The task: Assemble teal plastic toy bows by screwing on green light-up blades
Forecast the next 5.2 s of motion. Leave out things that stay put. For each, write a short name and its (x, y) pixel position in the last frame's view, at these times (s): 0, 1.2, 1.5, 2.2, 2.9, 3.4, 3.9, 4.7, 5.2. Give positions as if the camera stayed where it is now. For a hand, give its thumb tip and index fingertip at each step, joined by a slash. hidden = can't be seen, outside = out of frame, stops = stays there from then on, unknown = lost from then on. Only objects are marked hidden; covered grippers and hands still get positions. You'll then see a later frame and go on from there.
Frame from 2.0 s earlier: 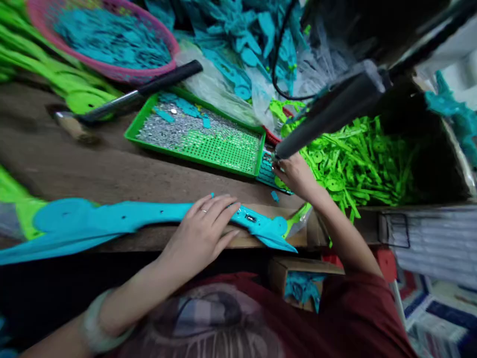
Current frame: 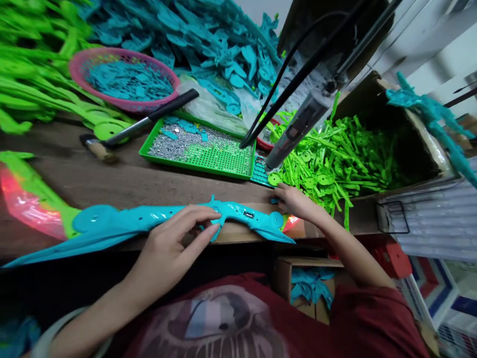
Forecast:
gray hanging electric screwdriver: (300, 127) (300, 127) (300, 127) (300, 127) (300, 127) (231, 74) (278, 68) (249, 123) (245, 124)
left hand: (216, 228)/(218, 221) (255, 211)/(246, 219) (254, 213)/(236, 222) (251, 211)/(244, 215) (245, 223)/(247, 217) (228, 230)/(241, 218) (223, 231)/(242, 219) (223, 226)/(240, 217) (225, 224)/(239, 217)
right hand: (282, 203)/(275, 202) (284, 203)/(281, 198) (283, 202)/(281, 198) (282, 202)/(281, 199) (296, 170)/(297, 163) (238, 123)/(240, 107) (331, 63)/(265, 91) (235, 135)/(245, 135) (229, 133)/(239, 134)

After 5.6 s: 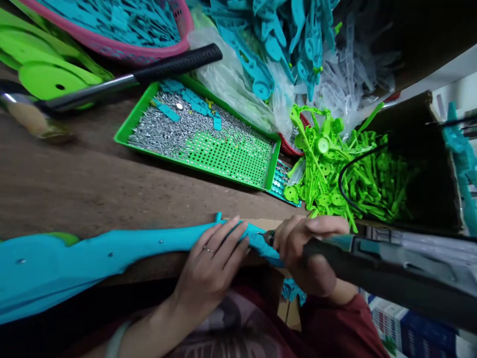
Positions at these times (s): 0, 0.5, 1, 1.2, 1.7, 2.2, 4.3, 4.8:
teal toy bow with green light-up blades: (212, 237) (212, 234) (212, 236) (219, 243) (221, 251) (210, 275) (225, 264) (226, 267)
gray hanging electric screwdriver: (373, 266) (345, 274) (363, 226) (375, 132) (365, 167) stops
hammer with black grip: (108, 87) (108, 87) (108, 87) (108, 87) (108, 87) (123, 74) (358, 262) (350, 283)
left hand: (239, 251)/(249, 241) (238, 253)/(251, 239) (249, 255)/(254, 237) (283, 259)/(293, 248) (290, 279)/(295, 268) (58, 341)/(129, 293) (275, 277)/(289, 264) (277, 276)/(291, 264)
right hand: (321, 255)/(327, 231) (279, 266)/(286, 246) (334, 248)/(309, 206) (306, 152)/(314, 137) (268, 187)/(259, 159) (55, 78)/(83, 85) (343, 258)/(340, 236) (336, 283)/(337, 260)

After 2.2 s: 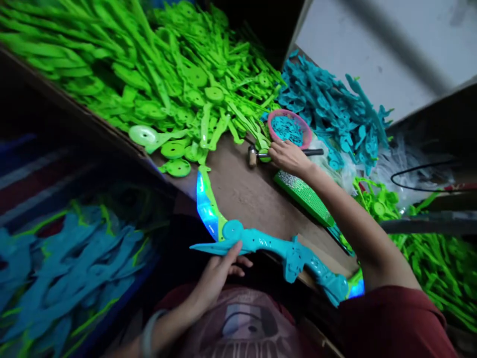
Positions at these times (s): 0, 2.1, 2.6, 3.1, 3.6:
hammer with black grip: (283, 154) (419, 338) (405, 350) (372, 340) (294, 197)
left hand: (243, 244)/(247, 250) (327, 301)/(340, 300) (330, 300)/(343, 300) (330, 298)/(336, 298) (322, 288)/(330, 282)
right hand: (272, 155)/(272, 156) (405, 331)/(400, 304) (395, 353)/(396, 325) (363, 336)/(359, 306) (290, 199)/(276, 190)

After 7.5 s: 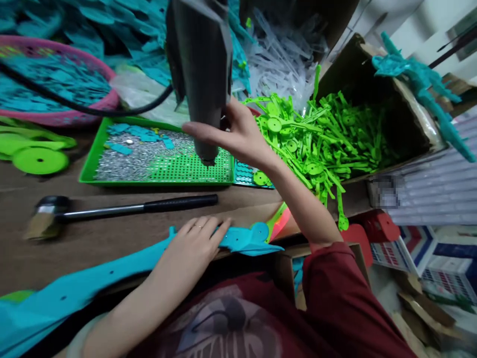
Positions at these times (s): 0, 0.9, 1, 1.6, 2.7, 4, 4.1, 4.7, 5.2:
teal toy bow with green light-up blades: (170, 251) (180, 244) (184, 239) (183, 237) (164, 252) (157, 242) (157, 242) (139, 262) (169, 250)
gray hanging electric screwdriver: (203, 75) (351, 154) (363, 151) (321, 217) (310, 113) (287, 220) (286, 220) (278, 175) (243, 206)
left hand: (212, 237)/(228, 221) (248, 243)/(242, 225) (250, 237)/(244, 220) (248, 233)/(244, 219) (213, 156)/(213, 151) (215, 232)/(222, 221) (215, 233)/(222, 222) (201, 187)/(205, 185) (198, 243)/(205, 224)
right hand: (179, 117)/(197, 116) (352, 168)/(305, 149) (385, 161)/(309, 147) (295, 225)/(285, 200) (223, 137)/(233, 128) (253, 233)/(244, 215) (252, 230)/(243, 214) (220, 181)/(219, 170) (192, 233)/(198, 211)

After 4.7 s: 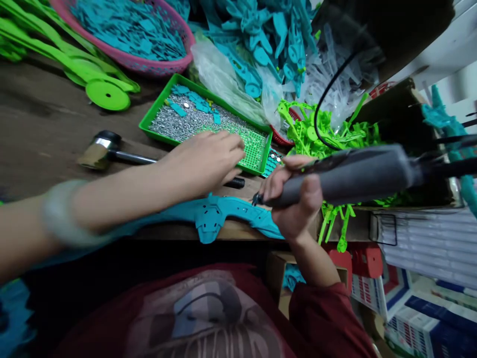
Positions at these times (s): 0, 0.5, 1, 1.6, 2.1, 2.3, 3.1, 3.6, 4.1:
teal toy bow with green light-up blades: (209, 216) (204, 216) (209, 216) (205, 208) (206, 208) (206, 208) (210, 214) (204, 208) (201, 206)
gray hanging electric screwdriver: (339, 179) (293, 197) (367, 113) (352, 254) (354, 261) (356, 260) (387, 123) (326, 107) (326, 107)
left hand: (242, 168)/(242, 167) (221, 219)/(229, 202) (239, 140)/(237, 148) (248, 216)/(261, 210) (245, 215)/(260, 210) (245, 215)/(261, 210) (270, 155)/(266, 155) (285, 226)/(287, 204) (271, 232)/(290, 214)
right hand: (304, 168)/(288, 158) (251, 206)/(249, 189) (330, 114)/(306, 118) (335, 252)/(324, 231) (327, 264)/(316, 234) (338, 266)/(324, 239) (373, 116)/(327, 115) (302, 171)/(302, 159) (279, 228)/(281, 205)

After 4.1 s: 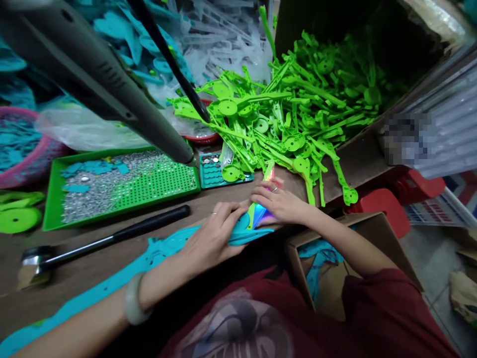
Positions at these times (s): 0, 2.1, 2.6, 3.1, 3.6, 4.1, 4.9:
teal toy bow with green light-up blades: (160, 255) (21, 272) outside outside (25, 318) (41, 347) (137, 274)
left hand: (243, 238)/(250, 210) (199, 169)/(199, 184) (177, 177)/(196, 180) (174, 230)/(179, 188) outside/(186, 326) (202, 339)/(224, 317) (227, 280)/(235, 279)
right hand: (255, 227)/(249, 200) (199, 176)/(217, 179) (141, 298)/(149, 289) (176, 287)/(185, 281) (215, 223)/(221, 221) (234, 189)/(231, 194) (259, 187)/(255, 188)

